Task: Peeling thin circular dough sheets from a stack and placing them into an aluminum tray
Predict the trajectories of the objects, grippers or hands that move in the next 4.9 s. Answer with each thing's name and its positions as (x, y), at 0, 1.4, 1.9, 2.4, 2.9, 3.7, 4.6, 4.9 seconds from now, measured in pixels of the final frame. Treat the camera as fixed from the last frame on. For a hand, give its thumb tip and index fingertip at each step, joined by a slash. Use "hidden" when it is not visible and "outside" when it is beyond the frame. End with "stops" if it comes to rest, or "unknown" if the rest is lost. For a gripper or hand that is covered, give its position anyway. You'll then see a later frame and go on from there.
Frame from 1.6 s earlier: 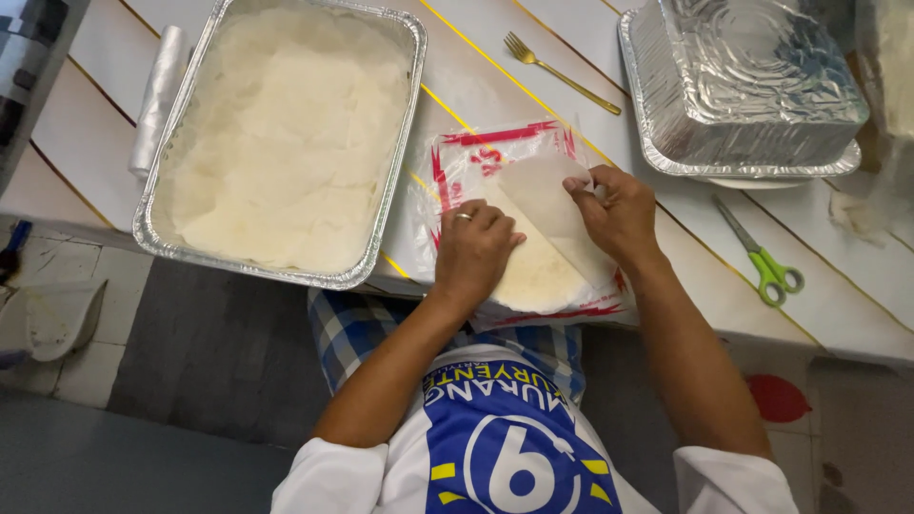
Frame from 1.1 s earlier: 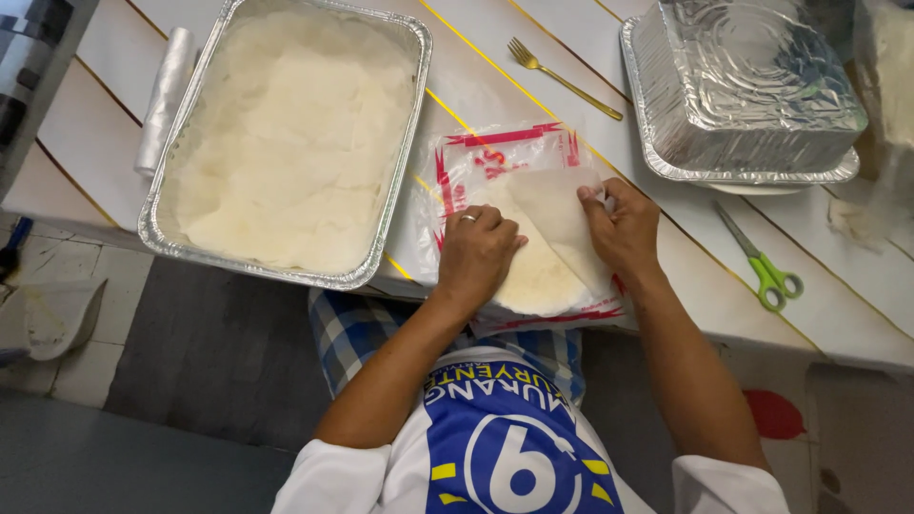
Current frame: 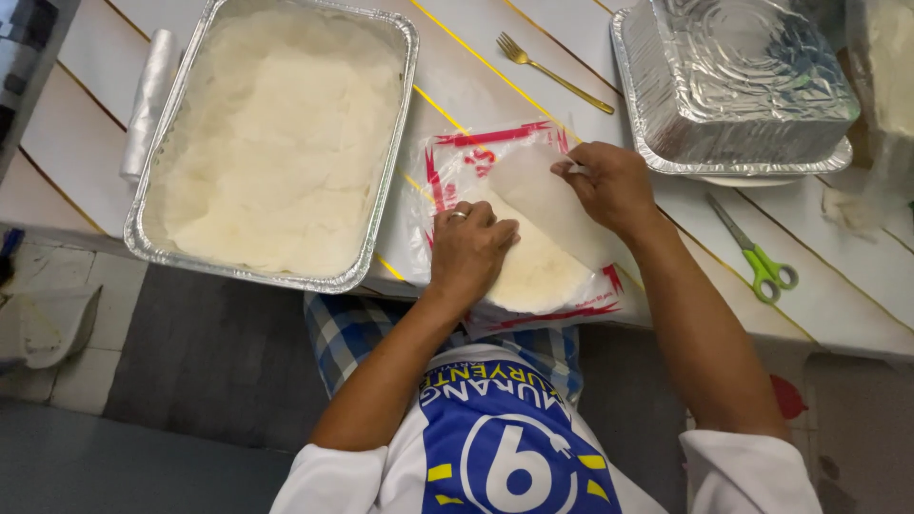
thin translucent round dough sheet: (546, 197) (579, 223) (570, 203) (572, 189) (576, 193) (567, 190) (586, 208) (580, 191)
left hand: (512, 237)/(512, 231) (576, 208)/(580, 189) (559, 174)/(557, 159) (560, 159)/(552, 150) (558, 162)/(551, 155) (555, 170)/(544, 136) (592, 182)/(590, 171) (583, 154)/(589, 139)
right hand: (560, 169)/(569, 163) (595, 226)/(604, 221) (574, 249)/(604, 221) (597, 218)/(600, 219) (579, 263)/(609, 252) (544, 263)/(546, 249) stops

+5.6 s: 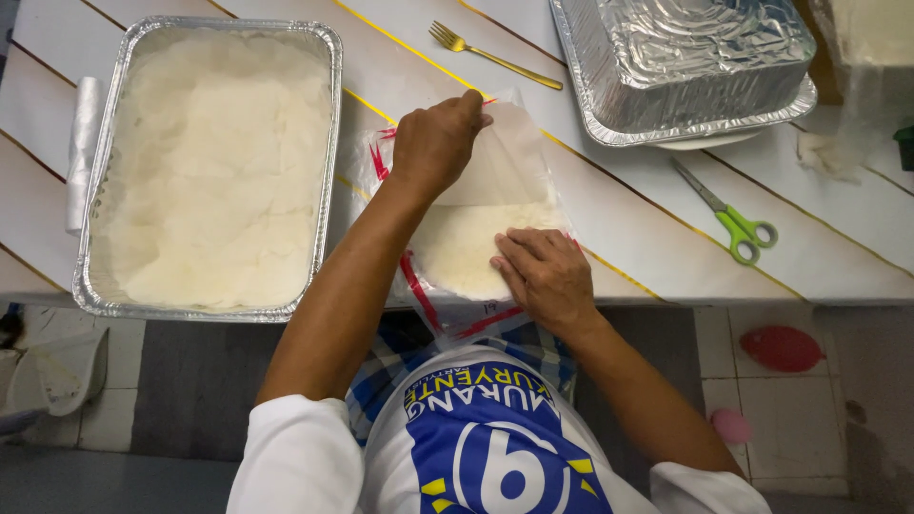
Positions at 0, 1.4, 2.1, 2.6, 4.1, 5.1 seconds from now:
thin translucent round dough sheet: (500, 164) (507, 197) (500, 165) (485, 164) (482, 163) (461, 171)
left hand: (483, 116)/(460, 120) (496, 202)/(492, 201) (489, 118)/(489, 120) (466, 112)/(454, 130) (469, 123)/(460, 124) (437, 198)/(444, 142)
right hand: (495, 256)/(499, 240) (491, 248)/(502, 232) (492, 247)/(496, 220) (491, 242)/(498, 222) (488, 239)/(493, 216) (479, 160)/(498, 152)

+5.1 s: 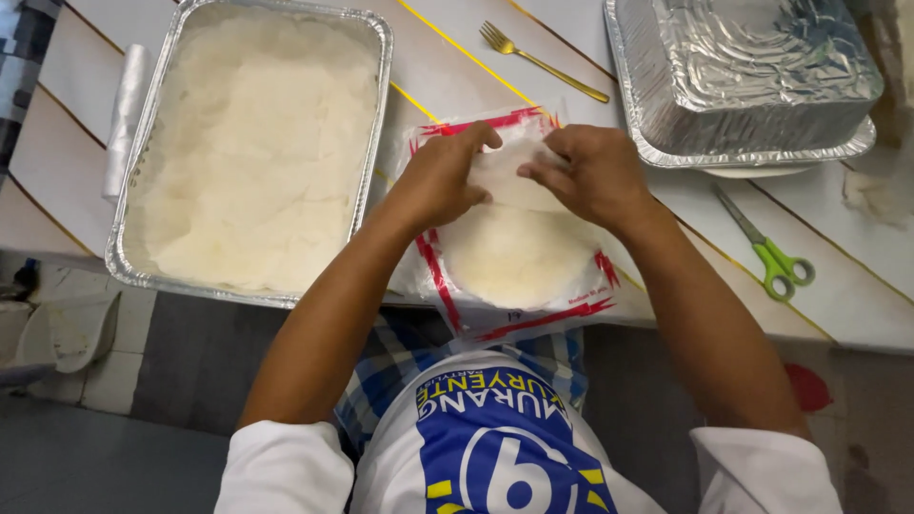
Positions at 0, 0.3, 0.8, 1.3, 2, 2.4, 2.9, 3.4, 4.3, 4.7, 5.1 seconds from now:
thin translucent round dough sheet: (507, 178) (508, 175) (513, 177) (520, 168) (532, 162) (538, 162) (539, 172) (536, 169) (551, 169) (561, 166) (568, 163)
left hand: (479, 203)/(493, 147) (480, 166)/(496, 142) (485, 183)/(475, 166) (500, 229)/(493, 225) (500, 230)/(493, 224) (498, 230)/(493, 224) (499, 231)/(496, 207) stops
right hand: (527, 169)/(547, 162) (527, 182)/(539, 153) (524, 155)/(525, 141) (551, 145)/(550, 137) (569, 138)/(571, 138) (578, 134)/(576, 136) (578, 162)/(572, 142) (554, 144)/(565, 143) (573, 136)/(583, 140) (590, 129)/(595, 137) (600, 127)/(605, 137)

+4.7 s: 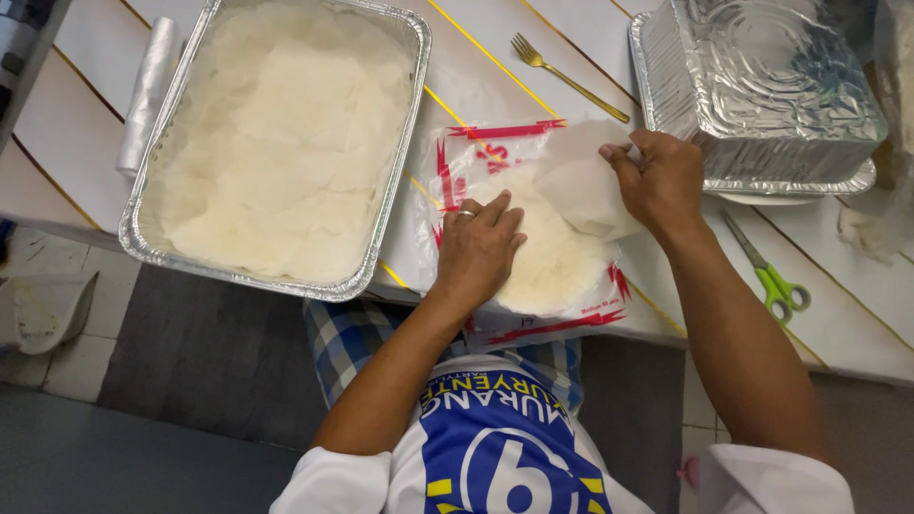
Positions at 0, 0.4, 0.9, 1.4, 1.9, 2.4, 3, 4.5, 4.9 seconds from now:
thin translucent round dough sheet: (586, 178) (593, 176) (604, 172) (629, 167) (674, 147) (525, 222) (317, 94) (322, 72) hidden
left hand: (523, 236)/(520, 213) (522, 235)/(519, 213) (522, 236)/(520, 214) (521, 237)/(515, 221) (521, 241)/(511, 219) (486, 251)/(478, 243) (265, 80)/(263, 84) (279, 60)/(239, 44) (417, 317)/(408, 292)
right hand: (617, 145)/(621, 153) (628, 143)/(632, 154) (641, 137)/(652, 157) (660, 131)/(674, 151) (725, 109)/(742, 149) (543, 170)/(550, 179) (367, 72)/(364, 62) (381, 88)/(399, 88) (518, 210)/(519, 156)

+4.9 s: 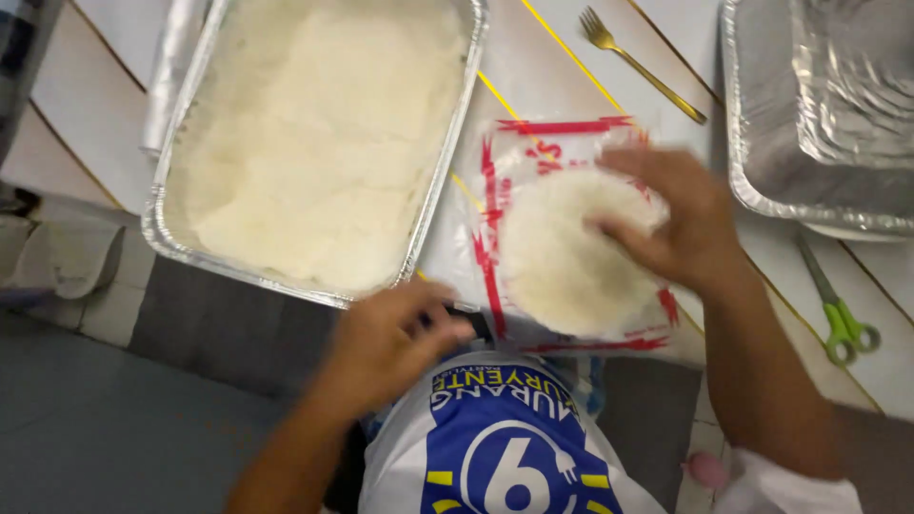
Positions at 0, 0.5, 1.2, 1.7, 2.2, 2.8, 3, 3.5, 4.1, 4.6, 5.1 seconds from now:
stack of round dough sheets: (580, 251) (593, 236) (597, 229) (598, 235) (584, 231) (574, 232) (574, 238) (585, 246) stops
clear plastic wrapper with red print: (571, 233) (571, 233) (586, 214) (588, 221) (577, 208) (569, 204) (572, 211) (588, 226) (584, 223) stops
left hand: (467, 333)/(458, 302) (531, 341)/(523, 325) (547, 294)/(542, 269) (540, 292)/(533, 266) (524, 280)/(511, 257) (555, 304)/(543, 290) (545, 304)/(536, 288) (560, 339)/(537, 281) (555, 326)/(534, 282) stops
right hand: (591, 222)/(603, 161) (582, 323)/(586, 306) (603, 315)/(611, 315) (602, 336)/(623, 312) (642, 340)/(691, 291) (630, 338)/(628, 338) (623, 348)/(614, 350) (613, 341)/(623, 332) (584, 335)/(585, 332) (575, 343)/(578, 336) (580, 332)/(581, 332)

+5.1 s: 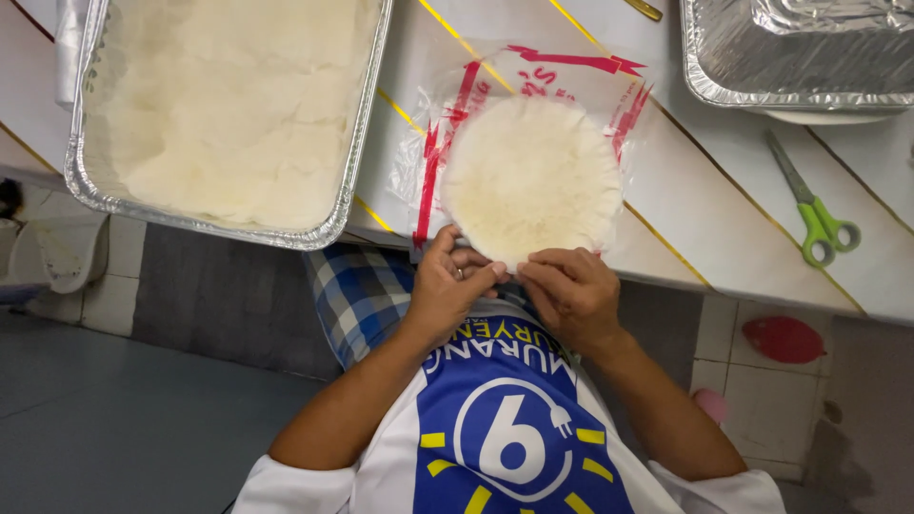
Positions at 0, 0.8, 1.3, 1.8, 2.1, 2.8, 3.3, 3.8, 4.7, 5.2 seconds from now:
stack of round dough sheets: (531, 183) (533, 183) (533, 183) (533, 178) (532, 181) (531, 186) (528, 185) (558, 193) stops
clear plastic wrapper with red print: (526, 160) (527, 160) (527, 161) (526, 152) (526, 161) (523, 166) (521, 165) (545, 179) stops
left hand: (501, 268)/(479, 227) (495, 262)/(479, 225) (492, 257)/(480, 223) (474, 243)/(478, 222) (469, 239)/(472, 229) (470, 242)/(473, 231) (467, 246)/(455, 209) (479, 247)/(483, 225) (489, 260)/(504, 239) (490, 261)/(487, 239)
right hand: (521, 270)/(522, 270) (541, 271)/(546, 242) (512, 274)/(517, 265) (523, 257)/(529, 261) (530, 260)/(535, 261) (501, 259)/(507, 235) (479, 261)/(478, 224) (551, 276)/(547, 273) (511, 256)/(522, 242) (537, 243)/(553, 239)

